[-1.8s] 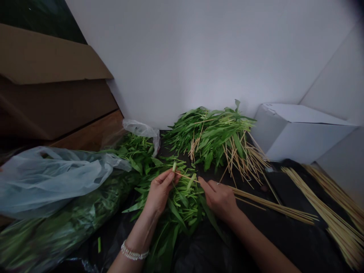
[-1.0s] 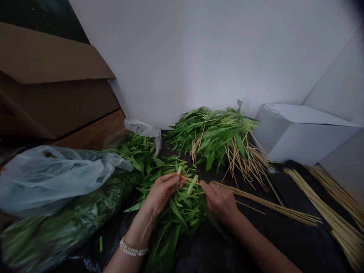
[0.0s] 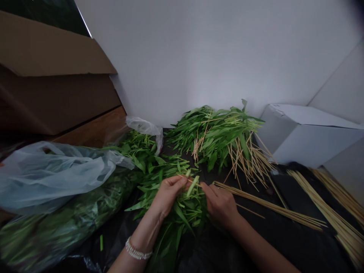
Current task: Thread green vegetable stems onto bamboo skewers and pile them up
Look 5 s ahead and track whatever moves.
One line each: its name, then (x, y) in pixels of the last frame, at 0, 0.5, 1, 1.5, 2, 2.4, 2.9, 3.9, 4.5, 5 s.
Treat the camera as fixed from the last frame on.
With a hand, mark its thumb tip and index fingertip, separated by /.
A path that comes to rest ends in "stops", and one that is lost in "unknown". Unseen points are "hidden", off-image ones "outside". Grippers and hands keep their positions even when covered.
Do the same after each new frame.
bamboo skewer with green stems: (197, 184) (224, 168) (231, 167) (229, 165) (229, 166) (225, 167) (200, 180) (200, 179) (199, 181) (198, 183)
thick leafy green stem: (187, 180) (217, 170) (227, 169) (224, 170) (224, 169) (219, 169) (194, 182) stops
leafy green stem: hidden hidden hidden hidden (190, 206) (172, 179) (176, 176) (179, 176) (179, 177) (185, 182)
left hand: (188, 178)/(190, 179) (183, 175)/(185, 173) (190, 192)/(192, 193) (204, 204)/(205, 206) (203, 210)/(205, 209) (189, 176)/(186, 176) (181, 171)/(177, 170) (181, 172)/(181, 169) (183, 174)/(182, 172) (186, 176)/(186, 177)
right hand: (209, 191)/(201, 184) (230, 177)/(225, 169) (234, 176)/(227, 168) (234, 177)/(229, 167) (235, 177)/(229, 167) (231, 177)/(227, 168) (215, 188)/(207, 179) (215, 188)/(205, 179) stops

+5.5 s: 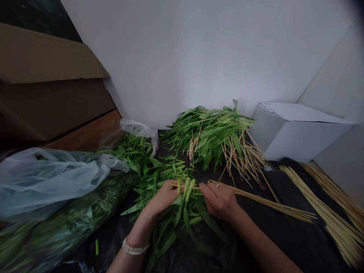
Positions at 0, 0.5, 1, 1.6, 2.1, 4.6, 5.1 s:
bamboo skewer with green stems: (193, 188) (192, 192) (193, 190) (193, 182) (194, 180) (209, 183) (209, 183)
leafy green stem: hidden (170, 203) (166, 173) (173, 178) (171, 178) (192, 183) (192, 183)
left hand: (190, 190)/(186, 193) (188, 193)/(189, 192) (156, 163)/(158, 161) (174, 173)/(174, 169) (172, 172)/(172, 168) unknown
right hand: (206, 192)/(199, 186) (205, 195)/(198, 189) (204, 196)/(198, 189) (206, 189)/(200, 182) (206, 187)/(200, 180) (216, 187)/(210, 184) (216, 189)/(209, 184)

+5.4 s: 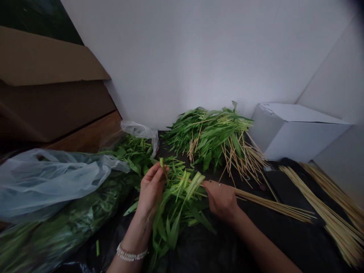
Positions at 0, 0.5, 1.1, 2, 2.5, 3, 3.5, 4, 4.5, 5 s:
bamboo skewer with green stems: (198, 183) (194, 180) (193, 180) (193, 180) (193, 180) (192, 182) (192, 183) (192, 183) (190, 176) (205, 143)
leafy green stem: (163, 171) (172, 176) (172, 177) (172, 177) (172, 177) (171, 177) (173, 178) (174, 179) (156, 172) hidden
left hand: (165, 169)/(162, 163) (174, 174)/(173, 168) (173, 173)/(174, 170) (173, 174)/(172, 169) (172, 174)/(170, 169) (172, 174)/(171, 170) (173, 175)/(174, 173) (176, 176)/(176, 175) (173, 177)/(171, 174) (169, 180)/(167, 164)
right hand: (209, 190)/(202, 183) (207, 188)/(198, 180) (207, 187)/(198, 180) (206, 188)/(198, 180) (206, 188)/(198, 181) (206, 188)/(198, 181) (206, 190)/(197, 182) (205, 190)/(196, 182) (209, 182)/(204, 172) (221, 174)/(216, 168)

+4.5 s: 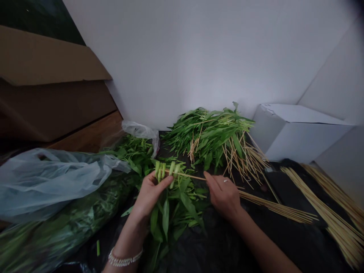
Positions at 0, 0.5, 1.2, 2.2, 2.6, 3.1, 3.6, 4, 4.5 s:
bamboo skewer with green stems: (191, 177) (206, 143) (182, 151) (201, 130) (200, 138) stops
bamboo skewer: hidden hidden hidden hidden hidden (256, 199) (247, 196) stops
left hand: (174, 177)/(172, 174) (170, 181)/(167, 164) (204, 171)/(208, 172) (200, 139)/(201, 137) (197, 145)/(197, 140) (180, 176)/(182, 178) (173, 188)/(175, 190) (179, 193)/(178, 199) (174, 228)/(182, 205)
right hand: (210, 183)/(204, 173) (222, 175)/(217, 168) (207, 184)/(203, 177) (200, 189)/(196, 178) (212, 181)/(210, 183) (217, 186)/(219, 190) (205, 188)/(201, 188) (204, 191)/(201, 190) (204, 193)/(201, 193)

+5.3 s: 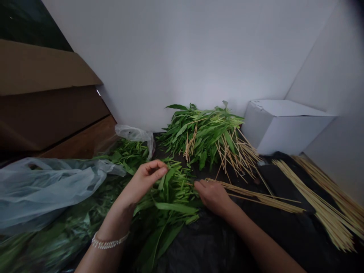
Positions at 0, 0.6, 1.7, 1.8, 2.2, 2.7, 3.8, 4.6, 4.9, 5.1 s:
bamboo skewer: (242, 192) (236, 196) (216, 190) (217, 190) (218, 190) (220, 192) (216, 193) (212, 188) stops
thin leafy green stem: (163, 179) (165, 180) (176, 184) (177, 184) (178, 185) (180, 185) (185, 190) (184, 187) stops
thin leafy green stem: hidden hidden hidden hidden hidden hidden hidden hidden (174, 190) (173, 182)
left hand: (169, 170)/(167, 175) (169, 169)/(168, 171) (180, 175)/(180, 173) (181, 176)/(181, 173) (183, 178)/(182, 174) (185, 179)/(182, 175) (189, 180)/(186, 180) (182, 185)/(183, 177) (185, 187)/(187, 183) (179, 179)/(181, 176)
right hand: (201, 189)/(198, 190) (203, 182)/(203, 184) (202, 185)/(194, 176) stops

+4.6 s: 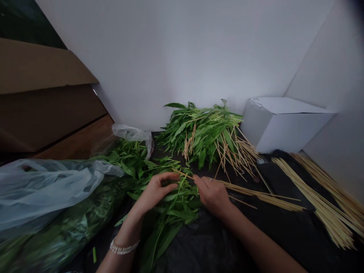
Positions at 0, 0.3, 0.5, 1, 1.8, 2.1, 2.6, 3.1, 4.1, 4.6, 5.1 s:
bamboo skewer: (210, 187) (210, 188) (210, 188) (209, 188) (210, 188) (210, 189) (210, 189) (211, 190) (210, 191) (228, 172) (224, 172)
thin leafy green stem: (182, 187) (182, 187) (181, 187) (180, 188) (180, 188) (180, 188) (180, 189) (181, 189) (184, 192) (207, 170) (203, 171)
thin leafy green stem: hidden (172, 190) (172, 182) (171, 179) (169, 179) (169, 179) (170, 180) (172, 181) (182, 186) (203, 164) (199, 166)
left hand: (181, 185)/(182, 177) (183, 187)/(186, 183) (177, 178)/(179, 176) (173, 173)/(174, 169) (169, 171)/(171, 170) (169, 172)/(171, 171) (172, 172)/(172, 169) (174, 173)/(175, 173) (186, 180)/(185, 181) (192, 212)/(190, 218) (190, 219)/(190, 217)
right hand: (199, 184)/(193, 177) (198, 184)/(193, 177) (199, 184)/(193, 176) (197, 186)/(191, 178) (197, 185)/(192, 177) (198, 185)/(191, 178) (198, 186)/(191, 178) (199, 186)/(192, 179) (196, 188)/(190, 180) (219, 166)/(216, 159) (214, 168)/(212, 161)

